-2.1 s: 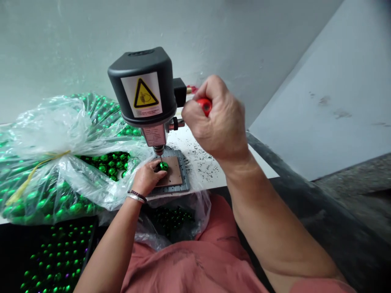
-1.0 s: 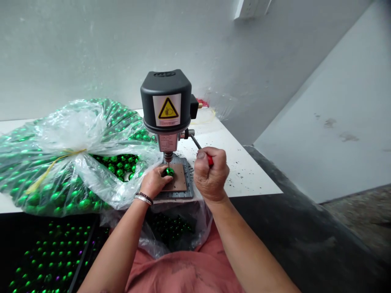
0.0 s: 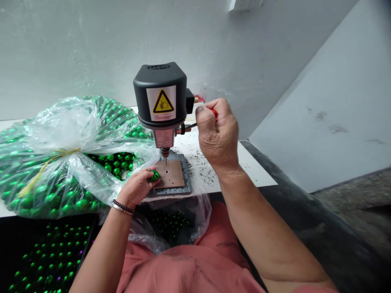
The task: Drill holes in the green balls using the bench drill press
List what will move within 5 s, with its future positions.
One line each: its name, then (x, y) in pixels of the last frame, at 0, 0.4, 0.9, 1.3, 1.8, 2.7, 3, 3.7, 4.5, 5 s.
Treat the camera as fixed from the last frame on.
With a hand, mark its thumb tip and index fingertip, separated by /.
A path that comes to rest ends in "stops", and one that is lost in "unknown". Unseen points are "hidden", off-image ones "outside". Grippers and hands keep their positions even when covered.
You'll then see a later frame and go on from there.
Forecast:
drill press lever with red knob: (212, 115) (213, 111) (210, 93) (212, 99) (213, 102) (207, 151) (205, 157) (211, 111) (211, 119) (211, 121)
shiny green ball: (154, 176) (163, 170) (166, 168) (166, 169) (167, 168) (167, 170) (167, 168) (163, 216) hidden hidden
shiny green ball: hidden hidden hidden hidden hidden hidden hidden hidden (127, 157) (165, 185)
left hand: (155, 172)/(159, 168) (163, 173)/(162, 164) (166, 171)/(165, 163) (168, 172)/(166, 164) (170, 172)/(167, 164) (170, 173)/(168, 165) (170, 173)/(168, 165) (159, 204)/(162, 186) (132, 158)/(132, 157) (168, 189)/(164, 178)
right hand: (201, 105)/(202, 117) (201, 101)/(202, 115) (193, 83)/(206, 100) (194, 87)/(204, 103) (196, 92)/(202, 107) (196, 145)/(198, 146) (194, 152)/(197, 152) (197, 102)/(202, 112) (197, 110)/(202, 116) (198, 111)/(203, 117)

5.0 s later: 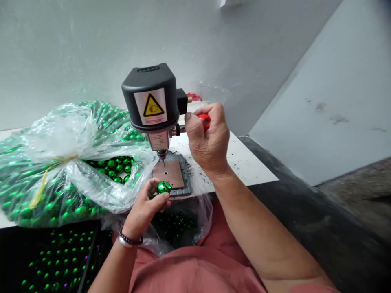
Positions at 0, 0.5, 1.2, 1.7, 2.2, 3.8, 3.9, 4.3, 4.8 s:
drill press lever with red knob: (203, 122) (204, 123) (205, 123) (202, 102) (204, 148) (202, 104) (201, 104) (203, 108) (195, 86)
shiny green ball: (164, 188) (153, 174) (164, 171) (166, 170) (167, 171) hidden hidden hidden hidden
shiny green ball: (155, 195) (149, 186) hidden hidden hidden (150, 183) (151, 182) (153, 176) (160, 171)
left hand: (167, 192)/(162, 181) (153, 175)/(153, 168) (167, 175)/(165, 167) (169, 175)/(165, 166) (169, 175)/(167, 168) (159, 187)/(159, 177) (157, 185)/(157, 175) (158, 180)/(152, 167) (163, 175)/(160, 166)
right hand: (189, 113)/(195, 119) (190, 114)/(194, 121) (191, 115)/(196, 122) (186, 95)/(196, 107) (192, 139)/(197, 144) (186, 95)/(196, 108) (186, 96)/(196, 108) (185, 98)/(197, 110) (178, 81)/(191, 89)

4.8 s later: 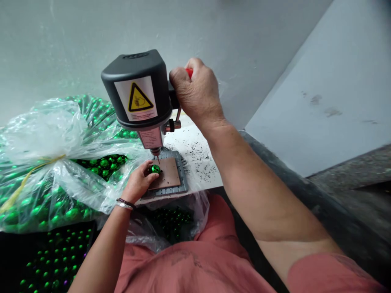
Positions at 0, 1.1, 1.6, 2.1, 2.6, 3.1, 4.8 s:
drill press lever with red knob: (188, 75) (199, 106) (198, 146) (196, 154) (198, 153) (197, 105) (195, 100)
shiny green ball: (155, 169) (161, 168) (161, 169) (161, 169) (161, 168) (161, 223) hidden
left hand: (157, 173)/(155, 163) (163, 173)/(162, 162) (164, 173)/(162, 162) (164, 173)/(162, 162) (164, 173)/(162, 162) (144, 188)/(146, 178) (162, 172)/(155, 168)
right hand: (170, 70)/(184, 79) (180, 96)/(192, 109) (185, 139)/(189, 143) (185, 147)/(187, 147) (185, 144)/(188, 145) (180, 94)/(188, 105) (179, 87)/(187, 102)

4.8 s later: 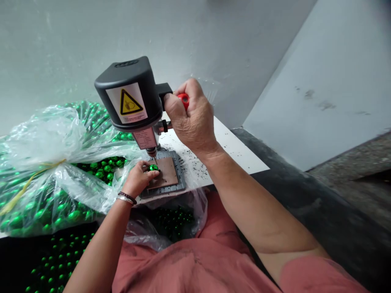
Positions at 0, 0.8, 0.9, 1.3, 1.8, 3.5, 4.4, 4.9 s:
drill press lever with red knob: (182, 102) (182, 98) (182, 103) (188, 130) (188, 148) (184, 108) (177, 79) (188, 136)
shiny green ball: hidden hidden hidden hidden hidden (150, 171) (159, 167) (159, 168)
left hand: (160, 172)/(153, 168) (161, 172)/(156, 165) (161, 172)/(156, 165) (162, 173)/(158, 166) (162, 173)/(159, 165) (153, 174)/(151, 167) (162, 171)/(157, 162) (162, 172)/(158, 162)
right hand: (166, 91)/(176, 104) (166, 90)/(175, 102) (168, 94)/(176, 104) (174, 125)/(180, 129) (176, 142)/(180, 143) (169, 96)/(178, 107) (159, 71)/(176, 83) (178, 131)/(181, 135)

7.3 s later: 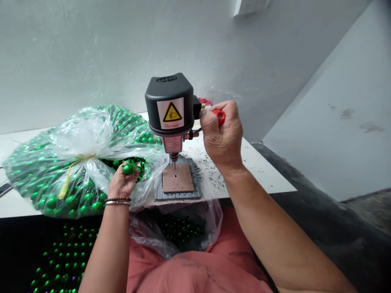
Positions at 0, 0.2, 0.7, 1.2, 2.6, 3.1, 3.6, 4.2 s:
drill press lever with red knob: (218, 118) (219, 118) (220, 120) (221, 119) (213, 94) (220, 146) (216, 158) (218, 154)
shiny green ball: (130, 164) (127, 164) (167, 187) (167, 175) (176, 172) stops
shiny green ball: (127, 170) (127, 173) (160, 202) hidden hidden hidden hidden hidden
left hand: (129, 161)/(134, 161) (122, 164)/(126, 162) (163, 187)/(166, 178) (171, 177)/(168, 172) (179, 177)/(176, 168) stops
right hand: (204, 110)/(212, 117) (205, 110)/(211, 117) (206, 110)/(212, 118) (207, 112)/(212, 119) (203, 85)/(212, 98) (208, 141)/(213, 144) (206, 153)/(209, 153) (207, 147)/(210, 147)

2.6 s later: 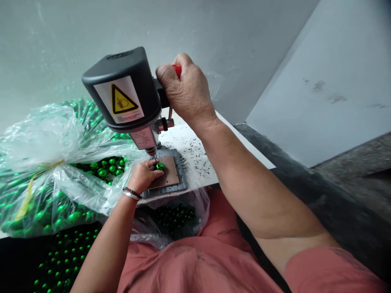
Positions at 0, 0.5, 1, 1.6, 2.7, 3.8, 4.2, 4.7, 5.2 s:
drill press lever with red knob: (175, 72) (189, 137) (189, 150) (190, 146) (185, 104) (176, 70) (180, 81) (189, 144) (190, 152)
right hand: (161, 61)/(176, 78) (175, 132)/(182, 136) (177, 146)/(181, 145) (177, 139)/(181, 138) (168, 96)/(177, 106) (158, 63)/(175, 77) (159, 75)/(178, 88) (176, 139)/(181, 140) (178, 147)/(180, 144)

